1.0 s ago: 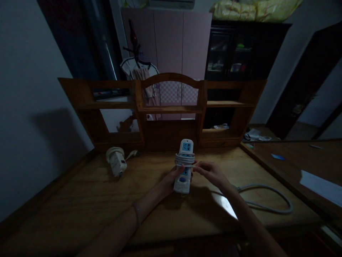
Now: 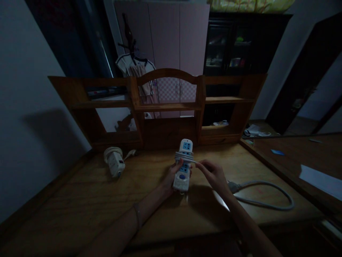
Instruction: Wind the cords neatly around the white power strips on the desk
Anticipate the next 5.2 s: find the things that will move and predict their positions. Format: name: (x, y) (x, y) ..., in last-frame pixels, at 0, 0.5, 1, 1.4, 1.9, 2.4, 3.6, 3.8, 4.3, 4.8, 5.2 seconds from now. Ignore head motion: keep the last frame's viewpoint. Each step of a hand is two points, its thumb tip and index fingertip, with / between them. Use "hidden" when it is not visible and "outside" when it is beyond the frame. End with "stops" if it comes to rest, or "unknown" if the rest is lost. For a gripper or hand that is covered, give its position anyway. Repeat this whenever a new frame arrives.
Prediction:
white power strip with blue sockets and grey cord: (183, 165) (180, 163) (183, 170) (188, 191) (195, 209) (194, 200) (185, 164) (180, 158) (175, 161) (176, 173) (180, 188)
left hand: (182, 159)/(189, 165) (180, 159)/(188, 164) (179, 162)/(192, 174) (182, 190)/(193, 202) (190, 221)/(198, 212) (192, 208)/(196, 203) (190, 173)/(188, 160) (183, 165)/(178, 152) (183, 164)/(181, 162) (167, 164)/(188, 171) (164, 186)/(191, 191)
right hand: (198, 165)/(197, 169) (196, 165)/(194, 170) (201, 172)/(203, 181) (199, 194)/(198, 188) (199, 188)/(195, 189) (192, 181)/(190, 179) (191, 158)/(201, 159) (189, 161)/(194, 164) (192, 167)/(194, 171) (196, 175)/(202, 183) (200, 186)/(207, 190)

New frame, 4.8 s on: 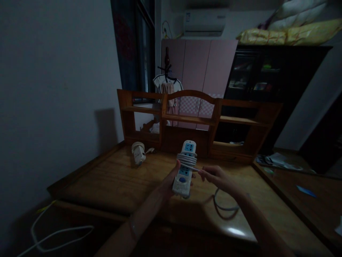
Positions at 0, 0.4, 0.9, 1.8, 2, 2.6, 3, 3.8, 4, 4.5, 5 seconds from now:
white power strip with blue sockets and grey cord: (185, 168) (186, 179) (193, 211) (204, 189) (203, 185) (197, 172) (195, 169) (196, 181) (195, 180) (188, 175) (202, 213)
left hand: (180, 159)/(194, 170) (175, 174)/(194, 185) (190, 218)/(195, 208) (199, 193)/(199, 182) (202, 192)/(199, 183) (198, 180)/(189, 177) (196, 177)/(192, 178) (192, 169)/(201, 184) (189, 168)/(200, 184) (181, 166)/(196, 181) (198, 220)/(202, 209)
right hand: (200, 172)/(204, 181) (202, 180)/(207, 188) (211, 211)/(209, 202) (204, 174)/(206, 173) (207, 173)/(208, 175) (209, 182)/(208, 184) (202, 182)/(202, 183) (202, 181)/(202, 181) (203, 182)/(202, 183) (208, 180)/(210, 187) (216, 207)/(219, 207)

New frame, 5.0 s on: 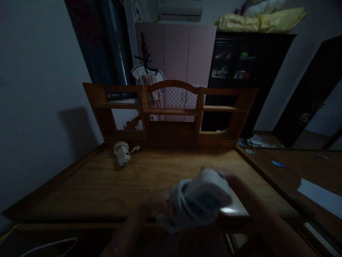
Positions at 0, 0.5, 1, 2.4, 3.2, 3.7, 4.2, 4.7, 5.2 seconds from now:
white power strip with blue sockets and grey cord: (188, 203) (201, 207) (194, 190) (189, 176) (187, 175) (204, 184) (210, 182) (214, 187) (206, 196)
left hand: (182, 212)/(189, 199) (206, 238)/(196, 208) (202, 206)/(191, 184) (184, 171)/(196, 183) (186, 174)/(194, 181) (207, 199)/(199, 174) (208, 194)/(200, 176) (205, 203)/(203, 189) (193, 189)/(191, 181)
right hand: (202, 195)/(205, 193) (195, 184)/(198, 180) (196, 177)/(200, 180) (197, 186)/(193, 188) (201, 184)/(198, 184) (204, 192)/(197, 193) (210, 190)/(203, 184) (219, 184)/(204, 182) (206, 193)/(195, 190)

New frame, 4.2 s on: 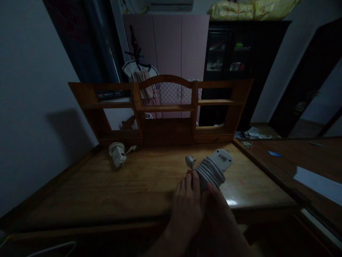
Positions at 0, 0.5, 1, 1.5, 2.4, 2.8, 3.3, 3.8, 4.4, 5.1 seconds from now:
white power strip with blue sockets and grey cord: (207, 178) (211, 183) (204, 193) (209, 189) (212, 192) (215, 171) (194, 169) (205, 154) (209, 147) (209, 150)
left hand: (205, 190)/(196, 172) (202, 200)/(200, 186) (189, 187)/(187, 179) (204, 193)/(197, 165) (204, 196)/(203, 173) (209, 189)/(202, 165) (194, 165)/(192, 160) (199, 143)/(205, 146) (207, 140)/(206, 143) (208, 145)/(202, 148)
right hand: (207, 186)/(200, 181) (216, 180)/(201, 178) (203, 190)/(193, 187) (207, 185)/(202, 178) (209, 186)/(202, 180) (207, 177)/(218, 161) (195, 191)/(205, 159) (210, 173)/(213, 149) (212, 161)/(214, 143) (213, 164)/(213, 145)

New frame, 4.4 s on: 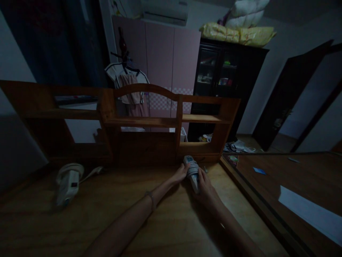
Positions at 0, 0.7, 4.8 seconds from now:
white power strip with blue sockets and grey cord: (193, 173) (193, 177) (184, 180)
white power strip with cream cord: (68, 185) (68, 185) (150, 196)
left hand: (191, 164)/(190, 165) (192, 171)/(186, 172) (131, 204)/(131, 180)
right hand: (196, 192)/(199, 169) (196, 198)/(197, 173) (151, 196)/(150, 183)

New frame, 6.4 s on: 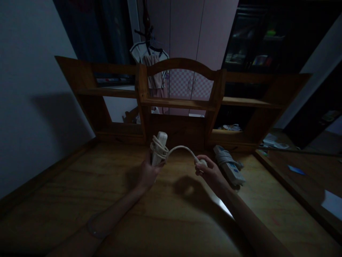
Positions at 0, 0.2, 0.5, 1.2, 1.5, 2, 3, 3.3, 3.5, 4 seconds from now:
white power strip with cream cord: (159, 151) (153, 153) (154, 157) (158, 155) (160, 154) (166, 159) (182, 176) (177, 163) (169, 157) (167, 157)
left hand: (165, 160)/(157, 149) (162, 157)/(159, 153) (161, 157)/(161, 157) (166, 163)/(163, 157) (168, 165)/(163, 154) unknown
right hand: (199, 165)/(197, 160) (197, 166)/(196, 162) (196, 165)/(196, 164) (199, 165)/(197, 160) (193, 170)/(194, 152) (192, 171)/(188, 163) (201, 163)/(191, 151) (192, 172)/(195, 154) (187, 177)/(191, 161) (190, 173)/(189, 167)

